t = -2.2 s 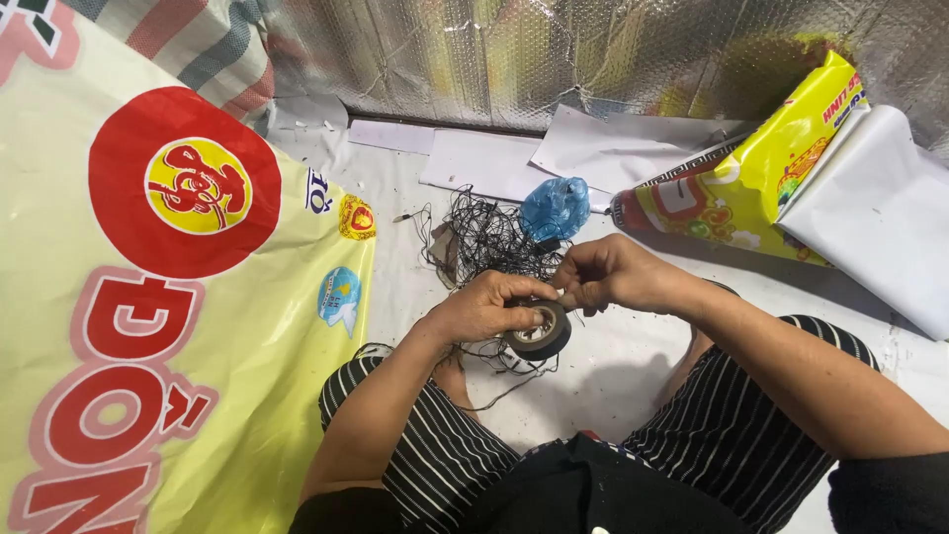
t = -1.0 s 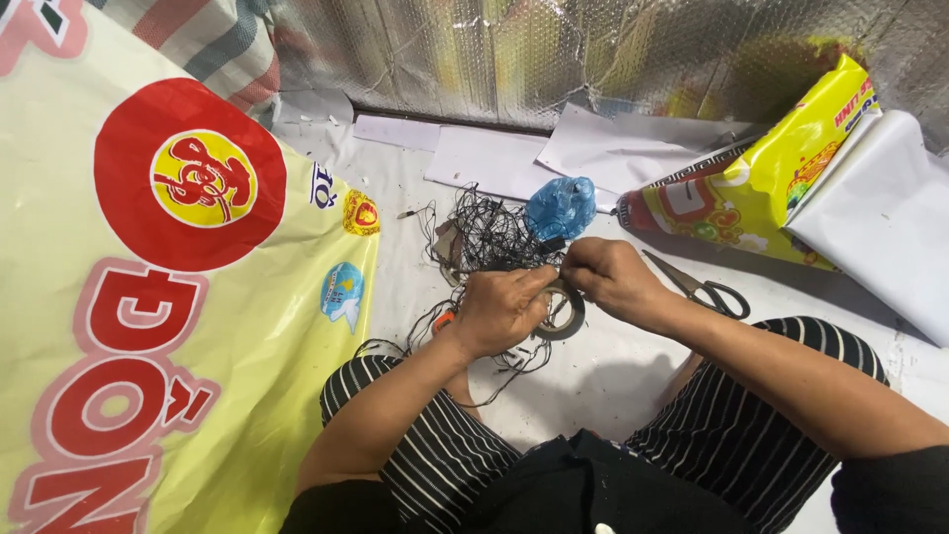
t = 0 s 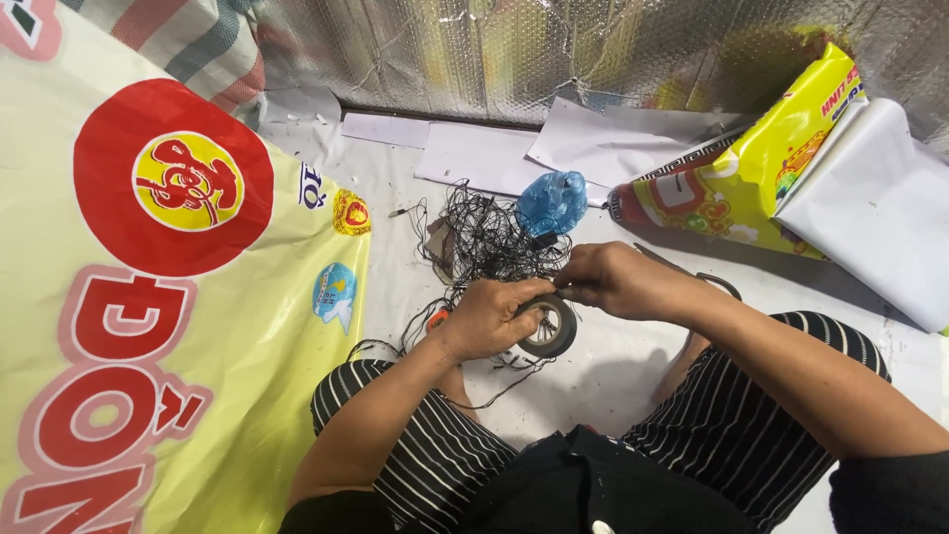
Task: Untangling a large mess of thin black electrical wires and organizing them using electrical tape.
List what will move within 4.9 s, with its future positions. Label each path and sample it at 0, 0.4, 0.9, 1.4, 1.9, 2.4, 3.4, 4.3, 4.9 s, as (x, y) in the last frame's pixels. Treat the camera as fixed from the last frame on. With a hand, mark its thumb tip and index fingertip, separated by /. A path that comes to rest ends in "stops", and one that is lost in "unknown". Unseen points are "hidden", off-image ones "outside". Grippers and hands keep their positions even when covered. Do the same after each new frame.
roll of black electrical tape: (546, 325) (550, 317) (551, 318) (552, 337) (560, 343) (563, 352) (598, 290) stops
tangle of thin black wires: (486, 249) (486, 249) (486, 249) (486, 249) (486, 249) (486, 249) (486, 249) (503, 295) (492, 301)
small piece of black tape: hidden hidden hidden hidden hidden hidden (744, 177) (581, 265) (594, 217)
left hand: (534, 315)/(556, 291) (539, 303)/(558, 284) (542, 305)/(554, 289) (548, 331)/(564, 314) (554, 335)/(550, 326) (555, 332)/(552, 333) (595, 287)/(588, 291) (530, 226)/(552, 159) (526, 236)/(547, 233)
right hand: (565, 299)/(558, 293) (566, 282)/(561, 277) (576, 279)/(576, 291) (583, 301)/(591, 318) (580, 316)/(575, 311) (571, 311)/(567, 306) (757, 174)/(760, 174) (590, 257)/(577, 264) (625, 198)/(618, 213)

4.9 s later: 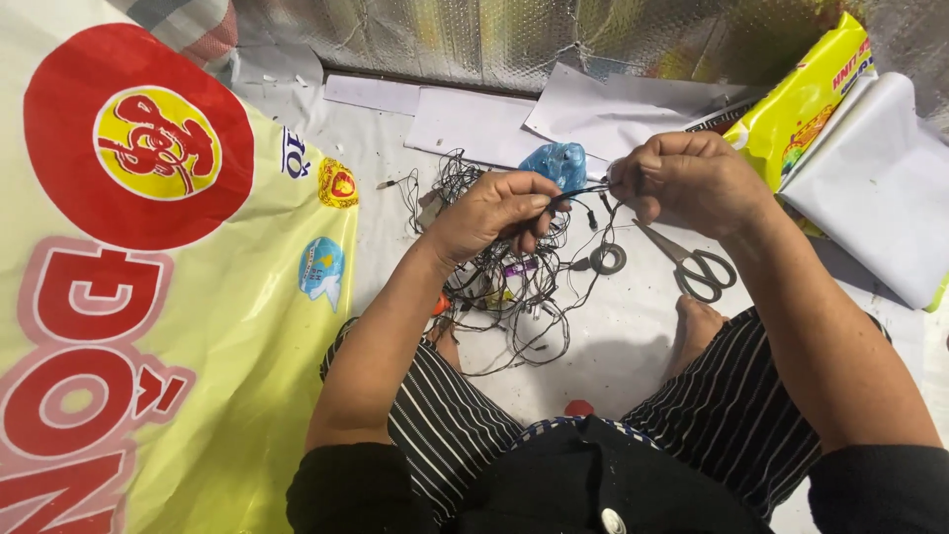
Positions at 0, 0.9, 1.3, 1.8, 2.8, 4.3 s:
tangle of thin black wires: (501, 267) (508, 246) (509, 261) stops
small piece of black tape: (611, 181) (656, 132) (629, 146) (598, 166) (599, 183) (603, 173)
left hand: (539, 199)/(561, 196) (463, 124)/(476, 120) (566, 181)/(577, 185) (589, 188)/(593, 191) stops
right hand: (646, 161)/(637, 177) (663, 128)/(661, 129) (637, 143)/(635, 138) (600, 162)/(602, 162) (586, 198)/(585, 158) (597, 192)/(590, 147)

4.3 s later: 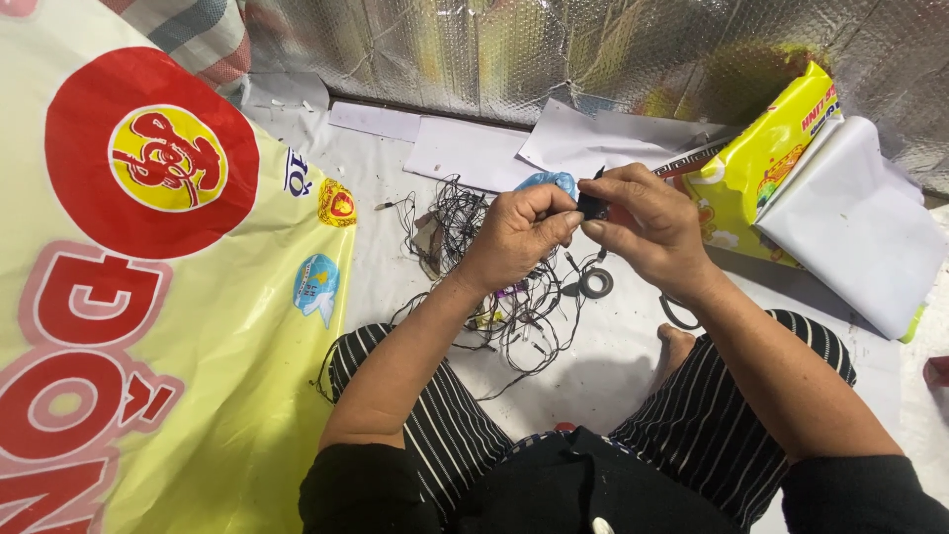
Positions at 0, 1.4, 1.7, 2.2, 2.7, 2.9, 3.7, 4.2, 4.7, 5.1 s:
small piece of black tape: (592, 205) (571, 217) (570, 224) (574, 224) (577, 221) (576, 229) stops
left hand: (575, 216)/(579, 222) (558, 214)/(559, 235) (563, 234)/(557, 227) (566, 221)/(571, 223) (568, 219)/(573, 223) (568, 226)/(575, 233) (564, 229)/(569, 235) (566, 227)/(572, 232) (555, 241)/(582, 240) (554, 245)/(569, 245)
right hand: (586, 222)/(579, 181) (581, 212)/(576, 203) (577, 213)/(575, 209) (580, 214)/(578, 210) (580, 223)/(579, 214) (584, 222)/(582, 216) (581, 248)/(578, 218) (577, 229)/(575, 226) (586, 224)/(585, 231) (581, 232)/(581, 237)

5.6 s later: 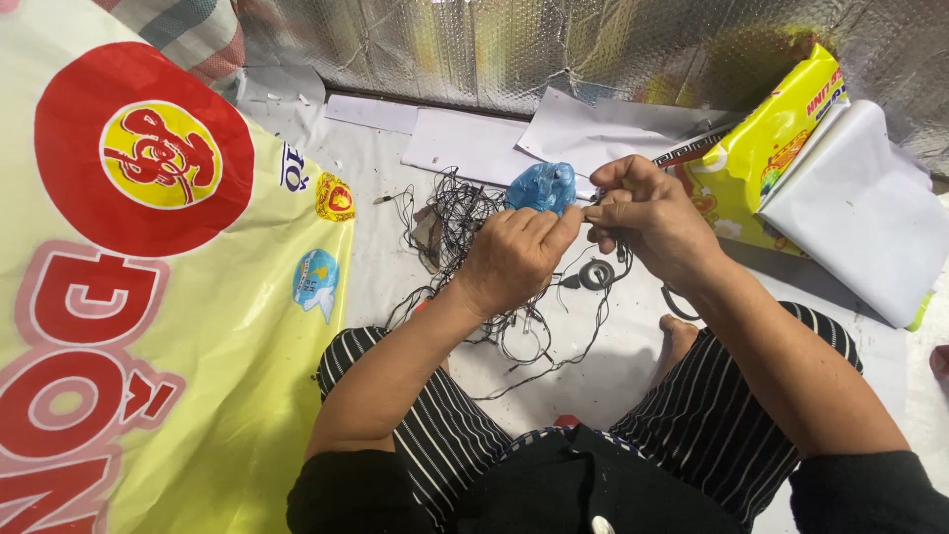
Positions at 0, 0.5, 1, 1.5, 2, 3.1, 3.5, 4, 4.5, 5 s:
small piece of black tape: (574, 225) (570, 221) (567, 217) (570, 232) (571, 244) (554, 244) (560, 239) hidden hidden hidden
left hand: (555, 227)/(575, 207) (557, 225)/(572, 203) (547, 222)/(555, 218) (552, 236)/(563, 234) (552, 232)/(564, 243) (553, 233)/(557, 243) (547, 246)/(559, 254) (556, 247)/(552, 255) (561, 255)/(558, 254) (547, 233)/(544, 251)
right hand: (592, 210)/(597, 177) (595, 208)/(598, 194) (568, 236)/(563, 197) (576, 230)/(568, 226) (575, 237)/(570, 235) (563, 235)/(561, 238) (567, 236)/(570, 234) (578, 235)/(581, 241) (579, 240)/(580, 225) (568, 240)/(565, 234)

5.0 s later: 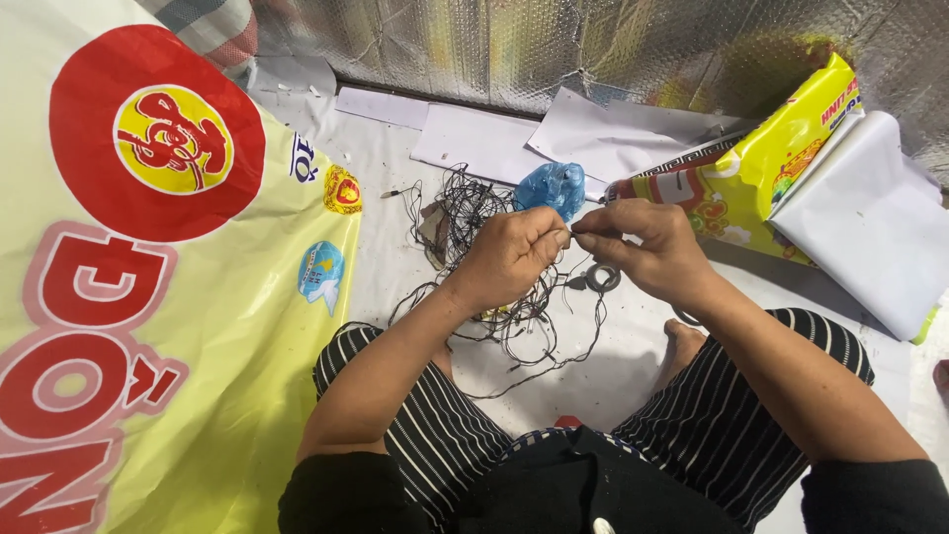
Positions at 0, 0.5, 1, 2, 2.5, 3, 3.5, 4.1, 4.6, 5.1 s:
left hand: (562, 233)/(558, 251) (562, 240)/(569, 234) (560, 242)/(582, 220) (564, 243)/(561, 265) (571, 247)/(570, 247) (536, 200)/(539, 220) (535, 198)/(542, 209) (539, 189)/(534, 202) (528, 171)/(524, 185) (526, 162)/(530, 169)
right hand: (581, 241)/(579, 235) (581, 239)/(578, 244) (585, 237)/(593, 259) (579, 263)/(583, 258) (585, 253)/(593, 270) (599, 206)/(576, 212) (606, 215)/(593, 182) (600, 206)/(597, 189) (611, 194)/(596, 161) (596, 175)/(597, 119)

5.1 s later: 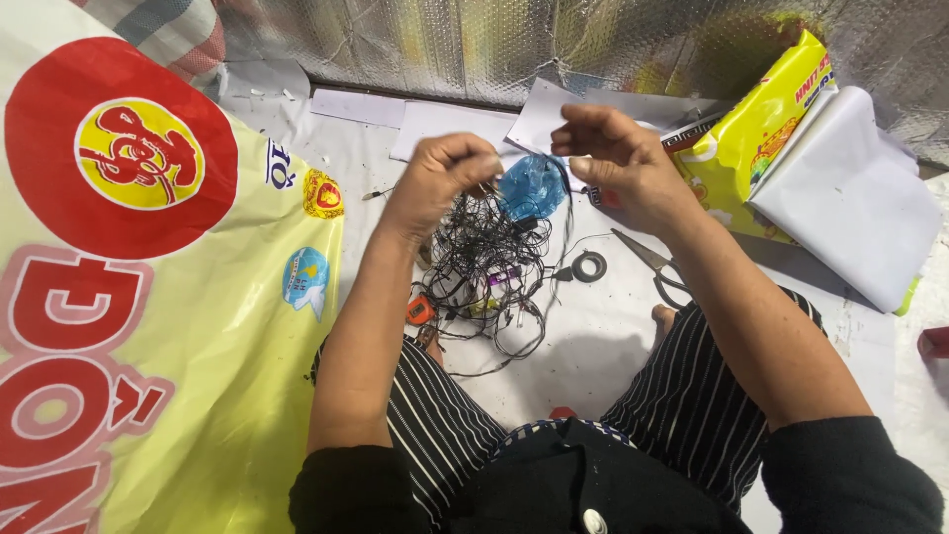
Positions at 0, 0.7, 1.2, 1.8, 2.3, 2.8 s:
left hand: (497, 156)/(502, 162) (434, 123)/(435, 125) (472, 136)/(489, 150) (497, 157)/(506, 160) (519, 160)/(528, 174) (410, 102)/(416, 100)
right hand: (568, 165)/(566, 108) (614, 124)/(603, 133) (627, 121)/(621, 121) (619, 126)/(614, 127) (595, 146)/(597, 149) (599, 160)/(595, 150)

